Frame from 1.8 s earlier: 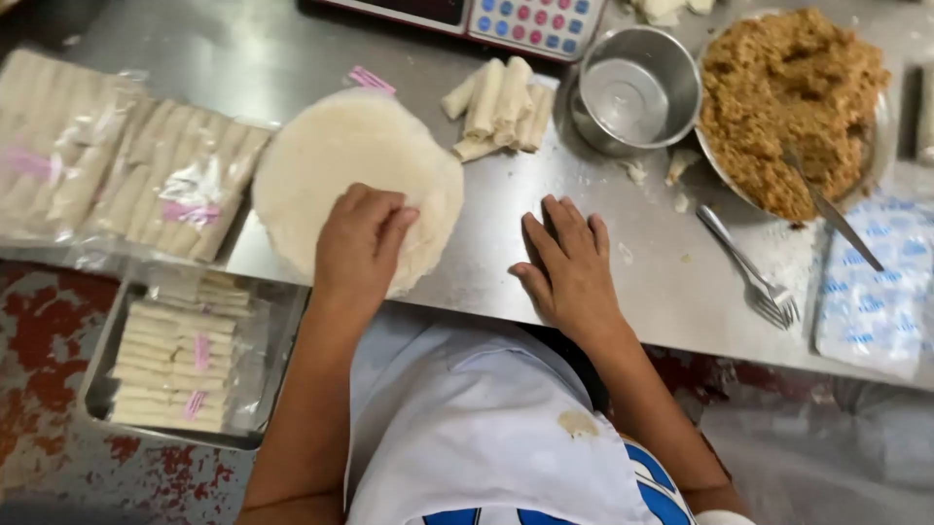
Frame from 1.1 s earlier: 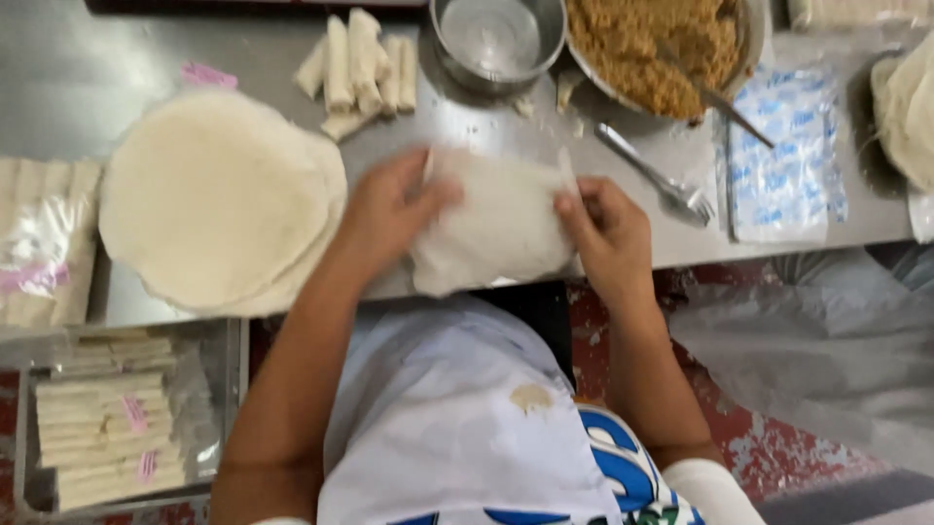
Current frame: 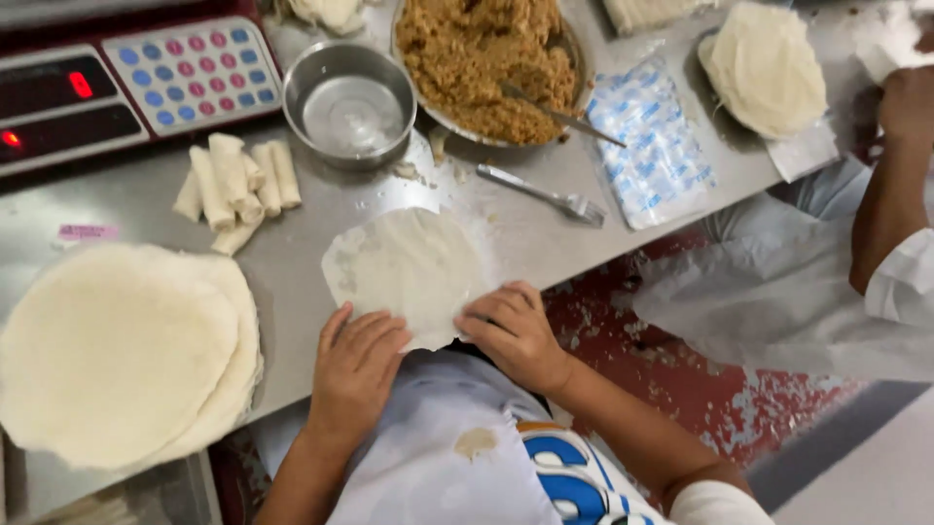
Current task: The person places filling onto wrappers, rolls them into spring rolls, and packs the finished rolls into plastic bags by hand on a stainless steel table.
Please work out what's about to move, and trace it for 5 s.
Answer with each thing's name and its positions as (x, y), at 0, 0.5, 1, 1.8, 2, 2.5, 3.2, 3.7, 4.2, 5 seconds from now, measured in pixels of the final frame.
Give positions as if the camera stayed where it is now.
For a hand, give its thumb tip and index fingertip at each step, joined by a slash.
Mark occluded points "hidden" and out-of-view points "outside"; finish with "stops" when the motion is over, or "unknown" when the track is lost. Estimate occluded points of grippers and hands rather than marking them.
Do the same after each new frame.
thin wrapper made into a spring roll: (409, 274) (423, 394) (370, 302) (356, 330) (374, 334) (379, 299) (385, 289) stops
metal fork: (563, 117) (563, 117) (563, 117) (563, 117) (563, 117) (563, 117) (550, 110) (623, 122) (573, 110) (556, 85)
left hand: (400, 344)/(407, 335) (375, 358)/(370, 253) (321, 266)/(323, 242) (338, 279)/(353, 251) (328, 327)/(334, 303) (384, 280)/(371, 244) (456, 279)/(439, 218) (465, 296)/(433, 215) (408, 342)/(411, 323) (405, 337)/(412, 328)
right hand: (461, 326)/(462, 322) (407, 346)/(385, 368) (321, 139)/(361, 145) (413, 271)/(422, 200) (447, 308)/(442, 271) (387, 287)/(375, 247) (555, 120)/(558, 109) (648, 114)/(637, 114) (600, 108)/(586, 106) (569, 94)/(553, 81)

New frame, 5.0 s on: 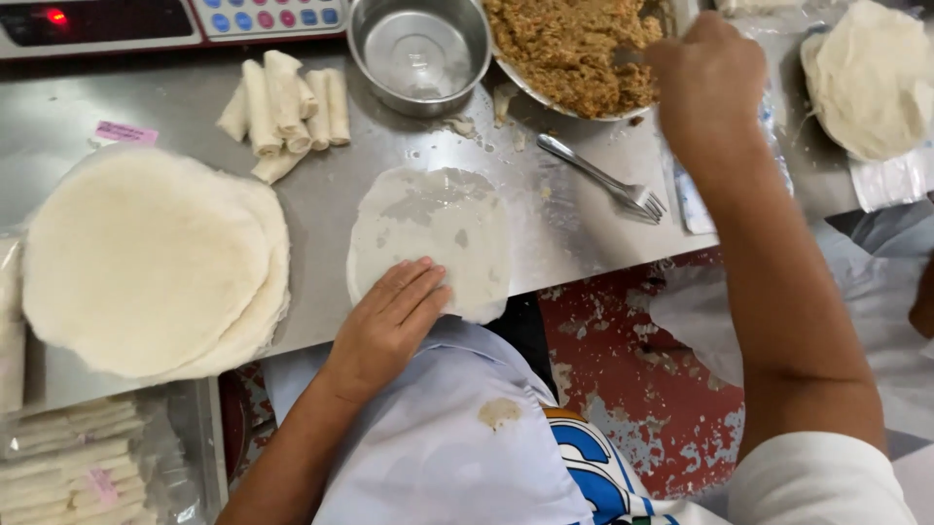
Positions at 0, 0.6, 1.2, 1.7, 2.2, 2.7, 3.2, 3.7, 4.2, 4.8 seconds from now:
thin wrapper made into a spring roll: (429, 244) (429, 244) (429, 244) (429, 244) (421, 242) (428, 226) (420, 221) (420, 220) (398, 217) (418, 209)
metal fork: (649, 55) (483, 251) (504, 271) (491, 264) (546, 194) (613, 108) stops
small portion of brown filling: (628, 52) (432, 262) (429, 283) (432, 285) (439, 266) hidden hidden hidden hidden hidden
left hand: (437, 299)/(446, 291) (410, 263)/(438, 194) (396, 279)/(420, 227) (404, 274)/(425, 213) (471, 328)/(470, 292) (435, 259)/(433, 255) (428, 265)/(435, 255) (437, 245)/(444, 240) (430, 251)/(433, 241) (434, 255)/(439, 244)
right hand: (660, 68)/(646, 50) (523, 246)/(485, 243) (541, 263)/(526, 265) (534, 266)/(519, 263) (604, 151)/(597, 157) (548, 148)/(555, 140) (441, 270)/(442, 256) (467, 255)/(464, 246) (447, 248)/(434, 231) (460, 263)/(433, 242)

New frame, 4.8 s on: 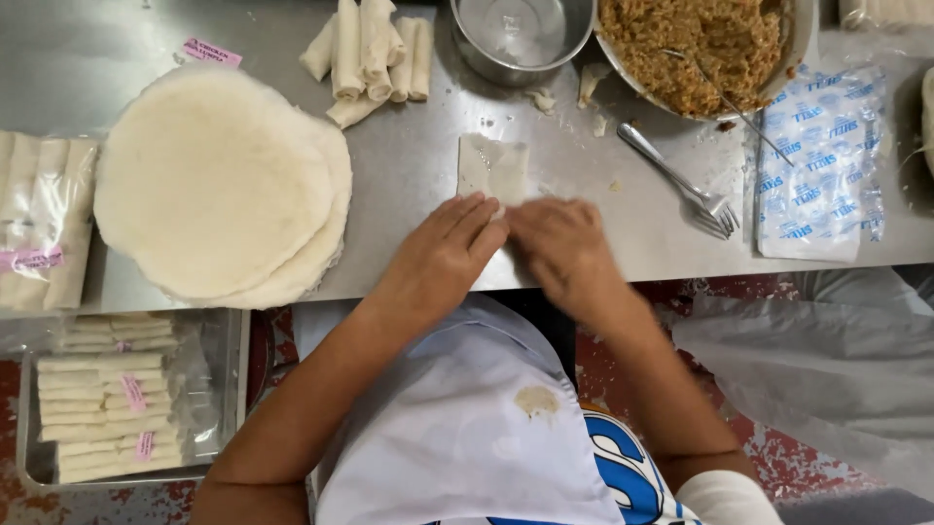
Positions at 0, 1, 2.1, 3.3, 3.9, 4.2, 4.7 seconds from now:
thin wrapper made into a spring roll: (492, 182) (493, 184) (495, 173) (509, 132) (495, 156) (345, 27) (290, 28)
metal fork: (730, 105) (730, 105) (730, 105) (730, 105) (730, 105) (730, 105) (759, 123)
left hand: (499, 232)/(505, 222) (474, 244)/(496, 196) (474, 178)/(477, 186) (489, 129)/(494, 142) (494, 171)/(496, 134) (350, 60)/(341, 6) (293, 79)/(267, 8)
right hand: (522, 246)/(500, 219) (531, 199)/(529, 160) (510, 187)/(510, 177) (522, 144)/(515, 128) (478, 207)/(501, 97) (547, 253)/(562, 198) (761, 175)/(786, 149)

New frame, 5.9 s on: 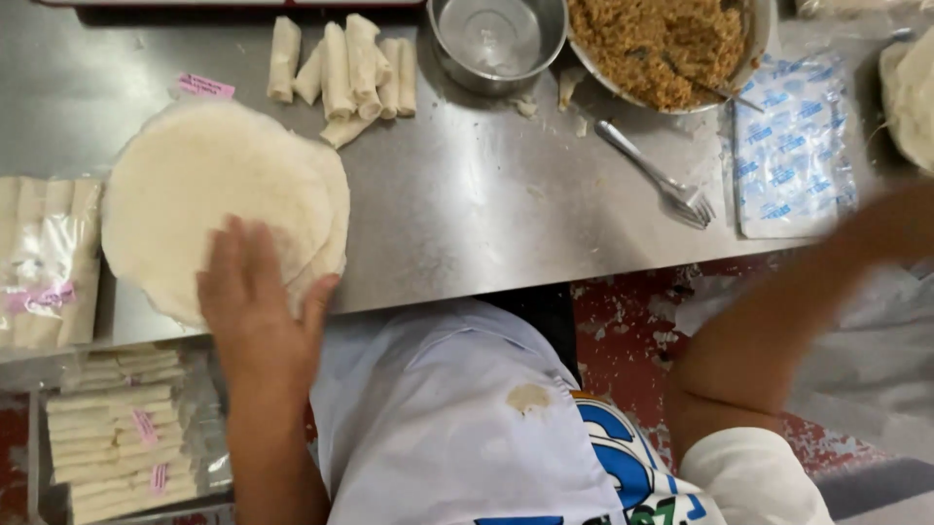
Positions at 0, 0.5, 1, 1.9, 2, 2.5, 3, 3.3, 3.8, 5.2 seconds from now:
small stack of round wrappers: (219, 209) (225, 218) (220, 213) (447, 259) (446, 225) (445, 230) (447, 235) (446, 226) (459, 236) (496, 256)
left hand: (327, 275)/(260, 231) (320, 258)/(288, 242) (316, 240)/(285, 221) (404, 297)/(371, 254) (406, 274)/(388, 266) (418, 285)/(415, 280) (436, 290)/(436, 281) (464, 295)/(440, 298) (414, 281)/(394, 244) (453, 250)/(447, 242)

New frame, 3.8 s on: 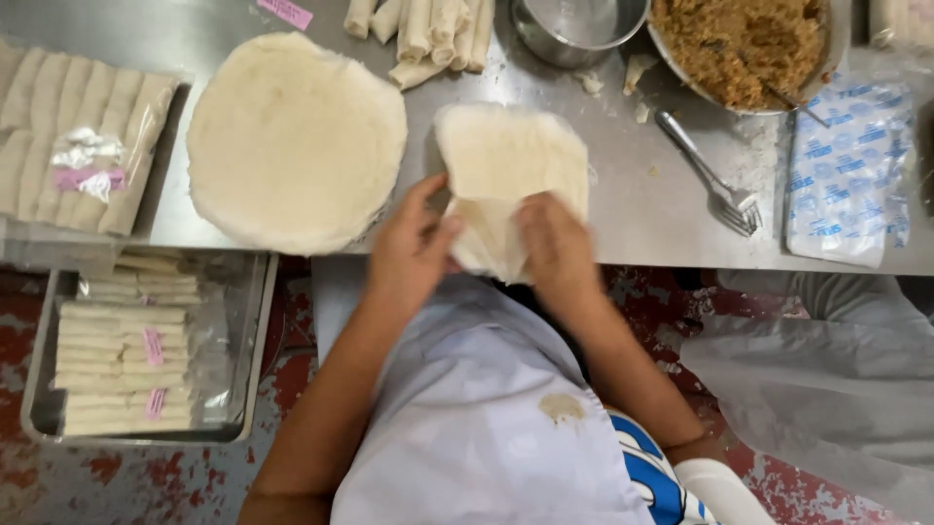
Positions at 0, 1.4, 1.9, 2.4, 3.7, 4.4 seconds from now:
small stack of round wrappers: (511, 185) (544, 212) (345, 162) (292, 143) stops
left hand: (458, 224)/(442, 186) (498, 204)/(493, 194) (284, 119)/(252, 153) (532, 254)/(519, 201) (493, 206)/(479, 211) (520, 224)/(528, 145)
right hand: (531, 212)/(524, 216) (511, 194)/(535, 161) (597, 152)/(605, 163) (624, 175)/(633, 142) (515, 204)/(523, 177) (528, 167)/(543, 147)

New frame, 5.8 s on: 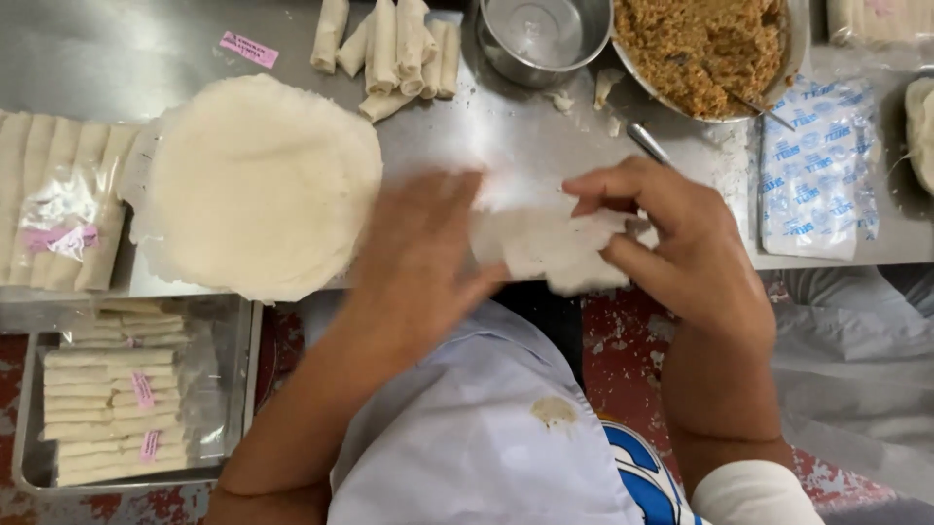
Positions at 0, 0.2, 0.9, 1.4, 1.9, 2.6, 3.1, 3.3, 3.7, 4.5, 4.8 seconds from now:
metal fork: (737, 95) (737, 95) (737, 95) (737, 95) (737, 95) (737, 95) (737, 95) (737, 95) (737, 95) (734, 103) (753, 111)
thin round translucent wrapper: (555, 245) (563, 250) (573, 268) (511, 214) stops
left hand: (496, 253)/(461, 171) (478, 209)/(489, 207) (535, 274)/(525, 271) (494, 198)/(488, 151) (490, 211)/(450, 156) (543, 286)/(525, 268) (522, 252)/(492, 193) (523, 262)/(452, 189) (521, 263)/(445, 190) (552, 203)/(510, 116) (571, 213)/(533, 119)
right hand: (600, 230)/(572, 183) (589, 196)/(582, 154) (635, 246)/(633, 221) (526, 184)/(514, 155) (518, 71)/(529, 56) (539, 195)/(535, 150) (522, 205)/(513, 143) (502, 198)/(489, 133) (473, 205)/(456, 141) (764, 108)/(755, 107) (800, 96)/(812, 105)

